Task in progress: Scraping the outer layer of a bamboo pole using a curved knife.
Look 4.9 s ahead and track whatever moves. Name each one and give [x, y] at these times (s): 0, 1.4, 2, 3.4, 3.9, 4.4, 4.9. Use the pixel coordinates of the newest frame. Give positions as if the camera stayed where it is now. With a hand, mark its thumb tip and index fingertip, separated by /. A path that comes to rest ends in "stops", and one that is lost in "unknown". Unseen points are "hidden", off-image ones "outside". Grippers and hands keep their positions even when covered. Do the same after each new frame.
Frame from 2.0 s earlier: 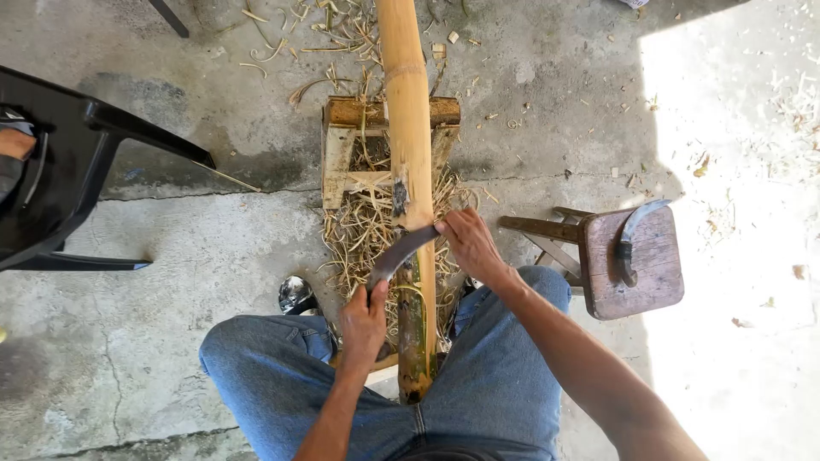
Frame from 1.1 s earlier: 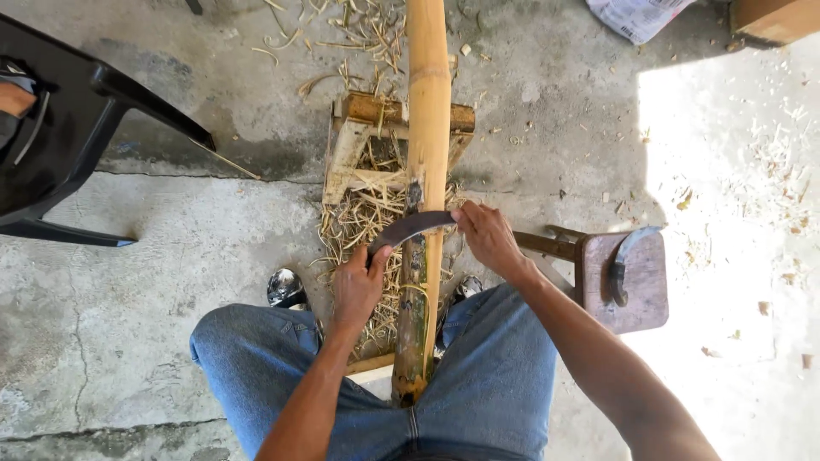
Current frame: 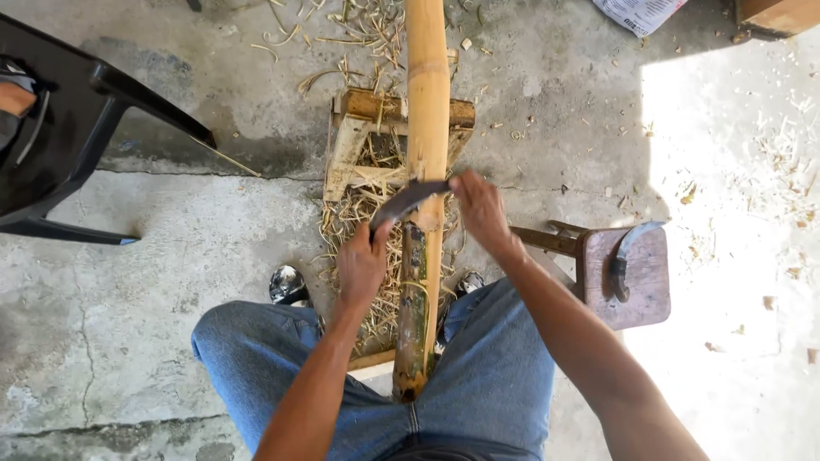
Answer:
curved knife with dark blade: [400, 202] [405, 220] [412, 230] [423, 222] [403, 287] [400, 331] [408, 147]
left hand: [390, 228]/[377, 246] [391, 249]/[377, 264] [398, 254]/[386, 271] [417, 235]/[393, 244] [400, 296]/[380, 303] [397, 329]/[373, 332] [401, 162]/[386, 177]
right hand: [452, 181]/[462, 190] [457, 200]/[462, 213] [462, 219]/[463, 228] [460, 224]/[469, 229] [455, 300]/[456, 299] [443, 347]/[458, 351] [445, 136]/[455, 141]

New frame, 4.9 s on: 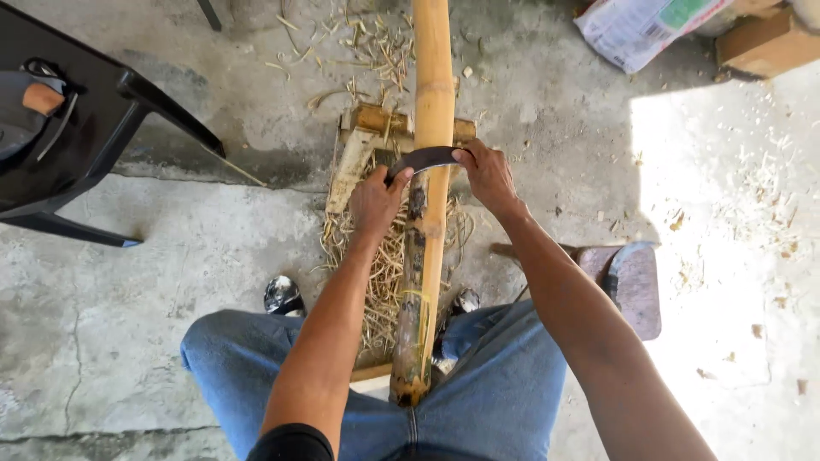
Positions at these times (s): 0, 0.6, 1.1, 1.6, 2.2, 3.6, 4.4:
curved knife with dark blade: [418, 159] [417, 144] [405, 188] [401, 240] [410, 214] [412, 214] [410, 202]
left hand: [410, 173]/[394, 188] [410, 156]/[396, 173] [398, 200]/[387, 213] [390, 237]/[382, 247] [400, 223]/[386, 237] [401, 217]/[386, 231] [399, 222]/[388, 239]
right hand: [455, 149]/[464, 155] [460, 144]/[468, 158] [453, 184]/[460, 198] [446, 223]/[461, 236] [464, 206]/[476, 216] [463, 208]/[470, 223] [450, 193]/[456, 201]

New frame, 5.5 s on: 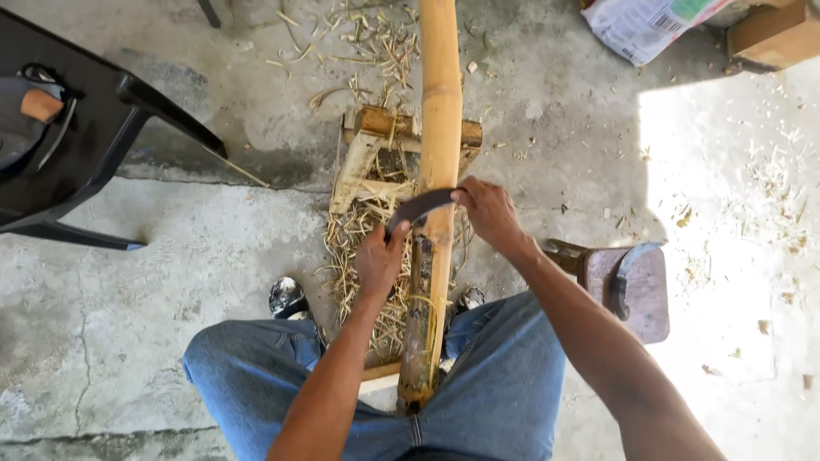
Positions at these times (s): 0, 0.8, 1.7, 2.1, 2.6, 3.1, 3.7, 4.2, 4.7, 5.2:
curved knife with dark blade: [414, 207] [415, 219] [419, 270] [326, 250] [391, 290] [364, 291] [395, 254] [393, 263] [387, 269] [400, 249]
bamboo pole: [436, 196] [436, 196] [436, 196] [440, 198] [450, 202] [450, 204] [488, 190] stops
left hand: [404, 234]/[394, 253] [406, 237]/[386, 253] [411, 282]/[388, 295] [344, 276]/[343, 279] [394, 311]/[397, 317] [368, 308]/[373, 316] [390, 280]/[395, 294] [394, 276]/[387, 288] [371, 287]/[370, 296] [400, 269]/[394, 281]
right hand: [455, 199]/[461, 205] [462, 215]/[463, 222] [470, 264]/[469, 272] [410, 241]/[445, 222] [430, 245]/[438, 224] [428, 243]/[437, 225] [379, 219]/[391, 230] [397, 212]/[405, 238] [415, 218]/[420, 229] [388, 210]/[404, 230]

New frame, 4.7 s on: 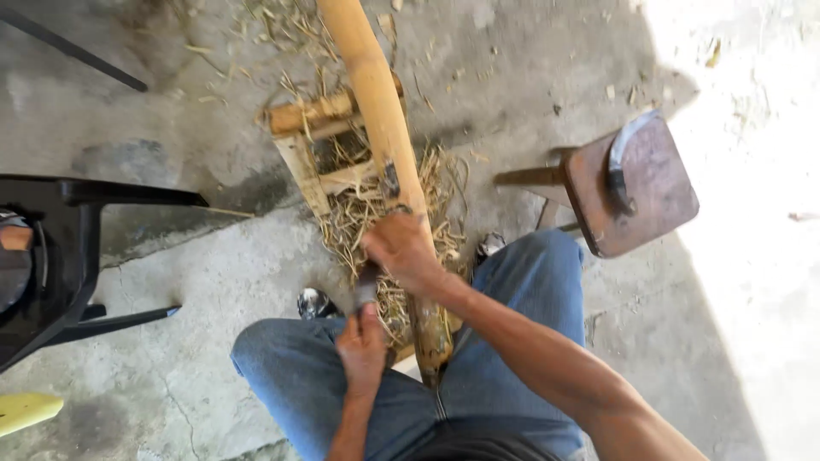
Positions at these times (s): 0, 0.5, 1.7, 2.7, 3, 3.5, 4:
curved knife with dark blade: [366, 284] [373, 260] [380, 273] [374, 275] [376, 272] [380, 266] [363, 327]
left hand: [364, 303]/[369, 310] [382, 277]/[384, 289] [388, 284]/[385, 294] [381, 294]/[381, 306] [384, 289]/[383, 304] [386, 280]/[382, 292] [372, 346]/[374, 360]
right hand: [365, 230]/[376, 236] [337, 232]/[367, 241] [357, 231]/[379, 251] [351, 237]/[375, 256] [354, 235]/[369, 245] [358, 222]/[379, 241] [356, 278]/[354, 269]

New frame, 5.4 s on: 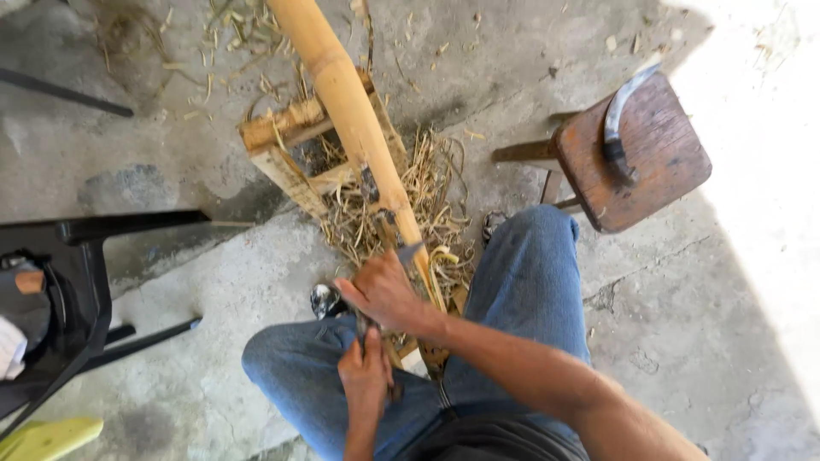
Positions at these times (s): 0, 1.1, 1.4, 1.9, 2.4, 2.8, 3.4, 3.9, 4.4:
curved knife with dark blade: [363, 316] [360, 260] [373, 309] [358, 260] [358, 255] [381, 331] [373, 194] [368, 198] [380, 230]
left hand: [379, 332]/[388, 343] [370, 271]/[374, 284] [382, 324]/[391, 344] [371, 271]/[379, 281] [371, 263]/[375, 280] [381, 327]/[380, 321] [370, 222]/[375, 241] [369, 232]/[374, 253] [374, 253]/[376, 262]
right hand: [339, 279]/[371, 294] [328, 230]/[357, 244] [343, 285]/[371, 293] [324, 240]/[357, 245] [328, 230]/[357, 240] [350, 291]/[379, 296] [413, 143]/[421, 148] [413, 155]/[426, 167] [416, 177]/[420, 184]

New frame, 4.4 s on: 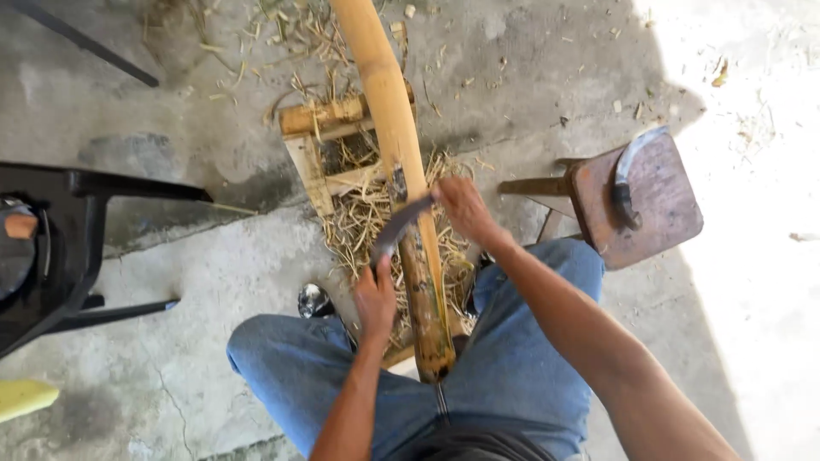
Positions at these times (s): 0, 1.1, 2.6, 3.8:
curved knife with dark blade: [391, 232] [385, 231] [388, 223] [387, 214]

